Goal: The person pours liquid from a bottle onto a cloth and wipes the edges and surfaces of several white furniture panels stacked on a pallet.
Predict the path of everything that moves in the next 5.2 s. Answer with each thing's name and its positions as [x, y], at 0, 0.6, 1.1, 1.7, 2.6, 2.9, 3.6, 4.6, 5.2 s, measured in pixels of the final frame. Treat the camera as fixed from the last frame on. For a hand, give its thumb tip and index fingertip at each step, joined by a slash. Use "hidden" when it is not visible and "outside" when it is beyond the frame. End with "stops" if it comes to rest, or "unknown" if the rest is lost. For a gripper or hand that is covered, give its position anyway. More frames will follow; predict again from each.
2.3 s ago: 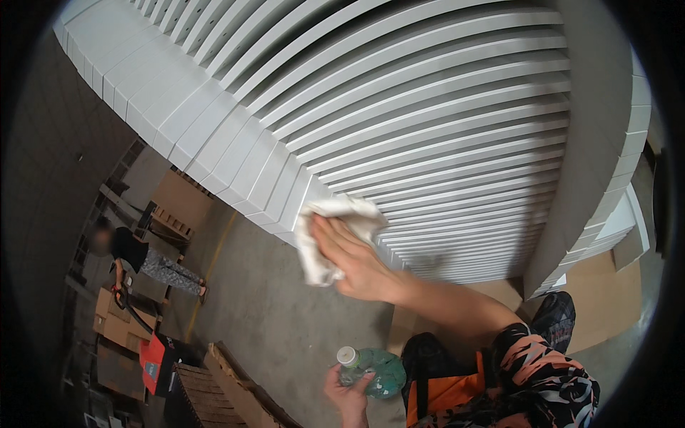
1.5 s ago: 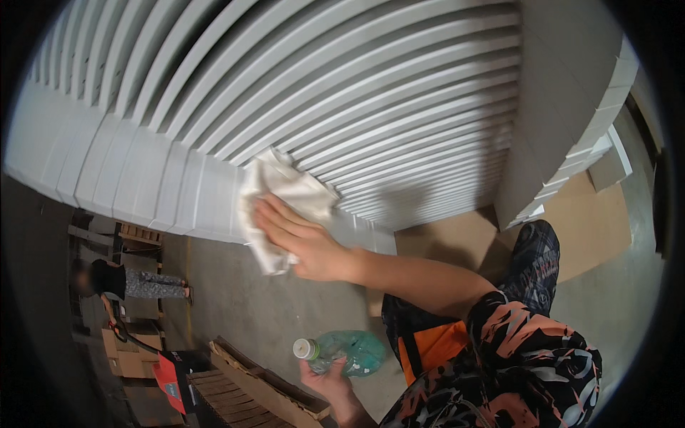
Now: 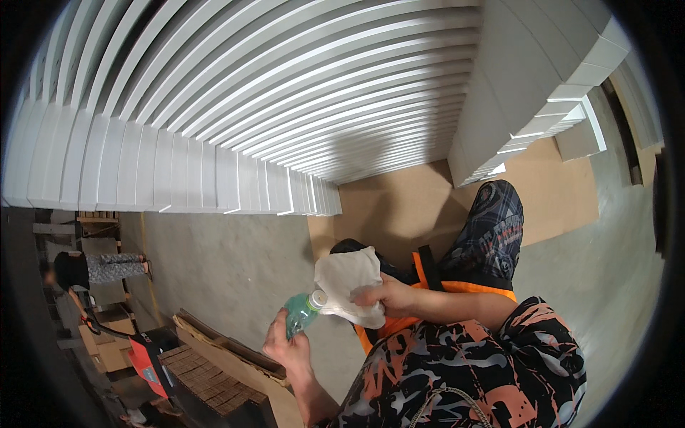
white cloth: [348, 282] [326, 283] [317, 292] [310, 264] [311, 191] [318, 183] [157, 195] [118, 190] [221, 198]
green plastic bottle: [301, 312] [254, 303] [240, 301] [251, 308] [260, 331] [265, 333] [273, 319] [261, 291] [273, 297]
left hand: [288, 327]/[284, 311] [250, 317]/[251, 298] [235, 313]/[238, 296] [247, 316]/[233, 304] [256, 333]/[234, 331] [263, 335]/[240, 335] [271, 322]/[253, 325] [278, 303]/[260, 296] [279, 302]/[259, 299]
right hand: [359, 301]/[339, 283] [334, 295]/[314, 282] [326, 299]/[305, 284] [324, 268]/[304, 246] [301, 209]/[302, 201] [309, 198]/[315, 196] [179, 230]/[136, 211] [135, 217]/[103, 200] [237, 223]/[203, 209]

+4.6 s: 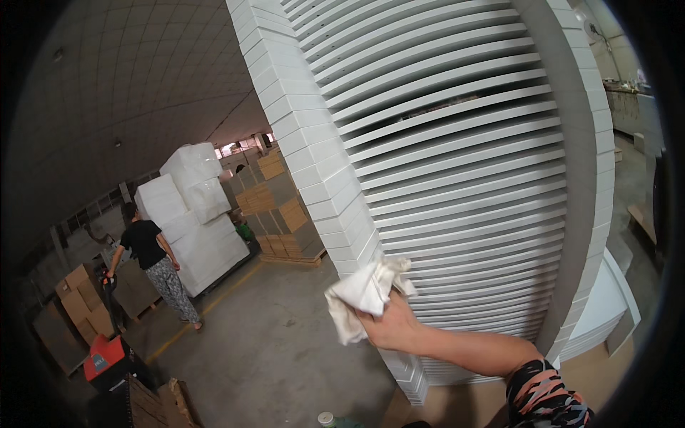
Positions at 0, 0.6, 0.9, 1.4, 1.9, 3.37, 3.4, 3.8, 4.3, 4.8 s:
white cloth: [364, 295] [390, 344] [366, 245] [384, 296] [424, 382] outside outside [473, 418] [469, 426] [461, 422]
green plastic bottle: [338, 423] outside outside outside outside outside outside outside outside outside
left hand: outside/[332, 427] outside/[338, 425] outside outside outside outside outside outside outside/[458, 424] outside/[461, 424]
right hand: [358, 315]/[348, 291] [386, 363]/[375, 343] [345, 296]/[354, 246] [352, 337]/[363, 296] [415, 397]/[418, 392] outside/[474, 416] outside/[476, 413] outside outside outside/[502, 427]

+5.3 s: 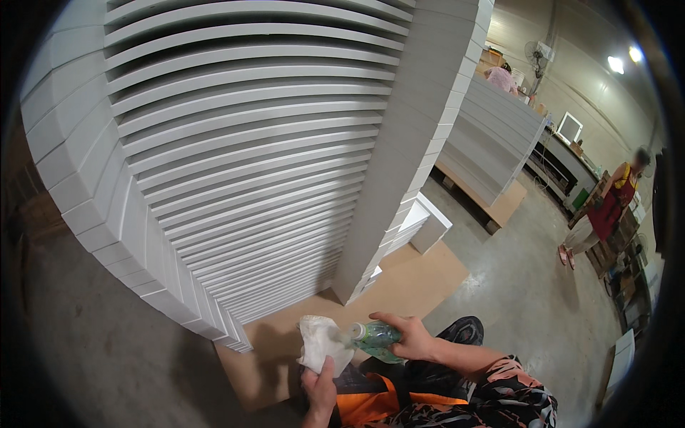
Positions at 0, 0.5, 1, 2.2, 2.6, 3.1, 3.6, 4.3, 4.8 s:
white cloth: [324, 345] [323, 342] [323, 333] [351, 215] [353, 232] [378, 196] [403, 120] [418, 20] [329, 275]
green plastic bottle: [381, 340] [368, 331] [375, 312] [397, 339] [402, 345] [403, 340] [398, 338] [394, 340] [398, 330]
left hand: [326, 360]/[323, 347] [327, 358]/[325, 342] [320, 349]/[323, 330] [372, 264]/[365, 241] [387, 255]/[379, 236] [410, 210]/[404, 188] [442, 145]/[436, 126] [459, 76]/[447, 75] [344, 273]/[350, 282]
right hand: [387, 343]/[373, 314] [384, 333]/[364, 310] [392, 313]/[365, 297] [395, 340]/[389, 320] [403, 347]/[391, 332] [408, 340]/[392, 326] [402, 338]/[385, 324] [396, 340]/[380, 325] [403, 334]/[391, 316]

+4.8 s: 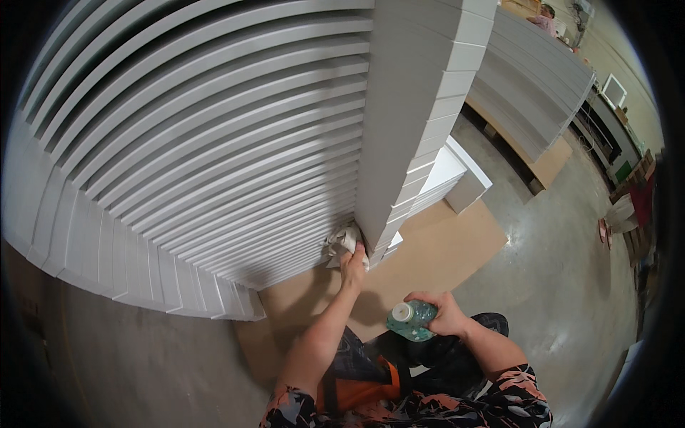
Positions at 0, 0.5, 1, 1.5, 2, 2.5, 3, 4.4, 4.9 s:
white cloth: [345, 243] [344, 237] [353, 252] [343, 273] [341, 273] [325, 347] outside hidden hidden
green plastic bottle: [412, 319] [419, 318] [417, 320] [422, 321] [411, 327] [380, 357] hidden hidden hidden
left hand: [360, 242]/[368, 251] [358, 242]/[365, 246] [362, 247]/[367, 241] [347, 283]/[339, 280] [340, 278]/[344, 275] [317, 351]/[297, 337] unknown
right hand: [418, 323]/[406, 303] [423, 321]/[414, 299] [419, 325]/[412, 300] [425, 326]/[418, 303] [416, 330]/[403, 308] [382, 365]/[360, 336] unknown

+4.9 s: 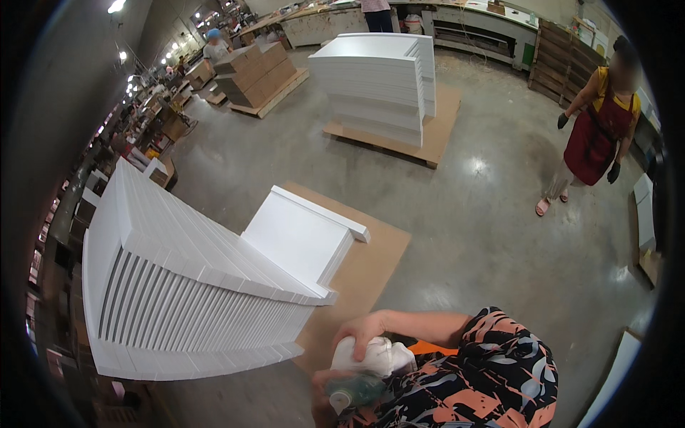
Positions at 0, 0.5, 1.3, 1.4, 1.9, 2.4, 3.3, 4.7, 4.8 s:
white cloth: [370, 356] [338, 385] outside outside outside [162, 396] [224, 420] [240, 427] [238, 427]
green plastic bottle: [356, 391] [336, 407] outside outside outside [190, 414] [223, 416] [202, 412] [198, 411]
left hand: [357, 388]/[352, 375] [324, 406]/[322, 399] outside outside outside [189, 413]/[187, 408] [224, 418]/[222, 410] [190, 412]/[191, 406] [188, 411]/[188, 405]
right hand: [360, 363]/[335, 360] [336, 391]/[320, 388] outside outside outside [160, 407]/[161, 400] [219, 427]/[219, 414] outside/[238, 416] outside/[235, 416]

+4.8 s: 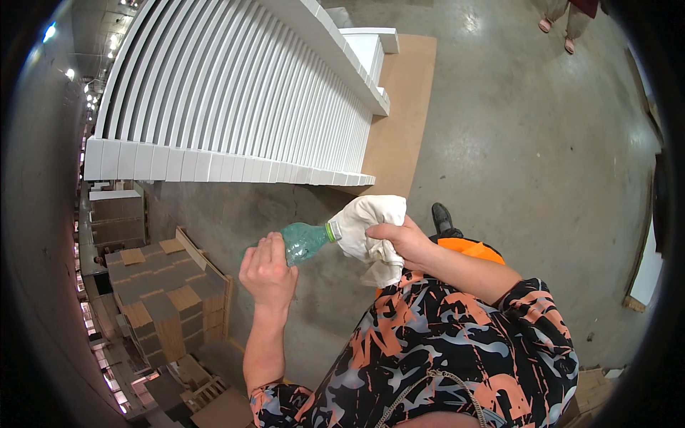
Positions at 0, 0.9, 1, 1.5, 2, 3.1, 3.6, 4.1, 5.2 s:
white cloth: [372, 232] [349, 234] [344, 233] [302, 172] [265, 173] [329, 186] [343, 226] [319, 276] [200, 304]
green plastic bottle: [295, 244] [282, 242] [281, 248] [270, 306] [265, 307] [260, 294] [273, 299] [290, 332] [224, 316]
left hand: [277, 256]/[277, 238] [264, 255]/[262, 240] [269, 263]/[264, 248] [269, 304]/[258, 301] [265, 307]/[253, 303] [258, 293]/[248, 286] [271, 299]/[260, 297] [286, 332]/[281, 332] [225, 313]/[225, 316]
right hand: [371, 232]/[360, 213] [347, 230]/[334, 217] [344, 227]/[329, 216] [301, 171]/[297, 158] [265, 190]/[255, 158] [321, 190]/[322, 189] [340, 231]/[338, 218] [313, 280]/[310, 272] [205, 308]/[201, 299]

